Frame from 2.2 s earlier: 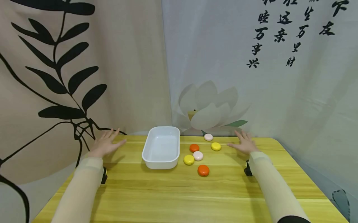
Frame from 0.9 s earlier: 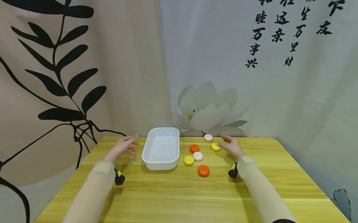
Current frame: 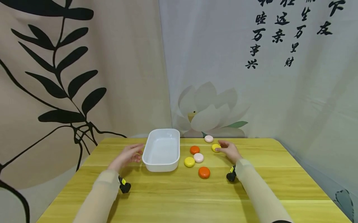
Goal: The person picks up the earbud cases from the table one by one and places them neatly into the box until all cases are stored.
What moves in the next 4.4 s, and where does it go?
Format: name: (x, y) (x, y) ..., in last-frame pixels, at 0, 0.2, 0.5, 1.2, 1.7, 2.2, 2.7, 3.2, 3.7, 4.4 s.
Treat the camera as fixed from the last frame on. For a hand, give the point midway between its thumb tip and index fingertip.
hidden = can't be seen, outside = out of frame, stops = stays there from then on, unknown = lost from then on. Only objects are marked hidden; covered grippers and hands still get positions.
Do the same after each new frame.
round yellow earbud case: (216, 148) (216, 148) (216, 148) (216, 148) (216, 148) (216, 148) (216, 148) (216, 147) (216, 143) (214, 138)
right hand: (214, 144) (214, 145) (212, 145) (213, 146) (213, 146) (212, 147) (212, 147) (212, 146) (212, 143) (210, 138)

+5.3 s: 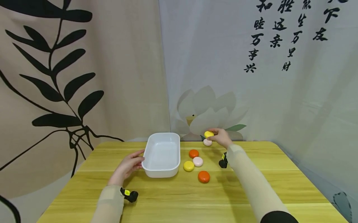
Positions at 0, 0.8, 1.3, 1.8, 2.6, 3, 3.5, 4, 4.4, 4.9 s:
round yellow earbud case: (209, 134) (207, 129) (204, 127) (198, 126) (190, 127) (186, 129) (182, 128) (176, 129) (169, 130) (166, 131)
right hand: (204, 134) (202, 129) (199, 127) (194, 127) (185, 127) (182, 129) (177, 129) (171, 129) (165, 130) (162, 132)

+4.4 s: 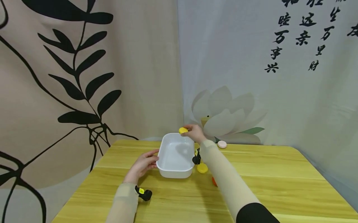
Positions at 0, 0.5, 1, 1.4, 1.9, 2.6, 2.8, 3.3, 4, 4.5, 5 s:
round yellow earbud case: (183, 130) (180, 132) (177, 134) (176, 136) (174, 137) (173, 140) (173, 142) (173, 142) (171, 145) stops
right hand: (179, 131) (177, 132) (173, 135) (172, 136) (170, 138) (170, 141) (170, 143) (170, 143) (170, 142) (171, 139) (181, 131)

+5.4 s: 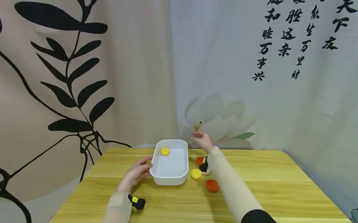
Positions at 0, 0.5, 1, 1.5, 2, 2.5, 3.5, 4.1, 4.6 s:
right hand: (189, 135) (209, 141) (211, 148) (212, 148) (211, 148) (211, 149) (212, 149) (216, 146) (216, 145)

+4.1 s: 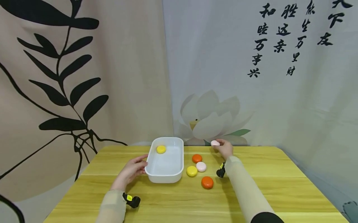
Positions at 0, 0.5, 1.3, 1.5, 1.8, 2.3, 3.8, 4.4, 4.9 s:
round pale pink earbud case: (215, 143) (216, 142) (216, 139) (216, 138) (217, 137) (215, 136) (208, 130) (204, 128) (200, 127)
right hand: (212, 143) (212, 142) (212, 139) (212, 138) (212, 137) (211, 136) (204, 130) (200, 127) (195, 127)

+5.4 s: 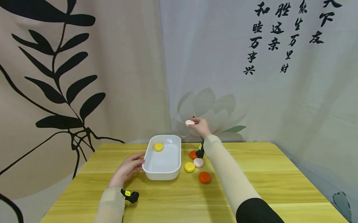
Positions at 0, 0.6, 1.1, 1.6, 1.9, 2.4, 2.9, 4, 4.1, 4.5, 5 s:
round pale pink earbud case: (190, 123) (183, 125) (176, 127) (169, 131) (168, 134) (167, 138) (167, 141) (168, 146) stops
right hand: (185, 123) (179, 125) (171, 127) (165, 132) (163, 134) (163, 137) (162, 140) (164, 140) (164, 139) (167, 133) (179, 131)

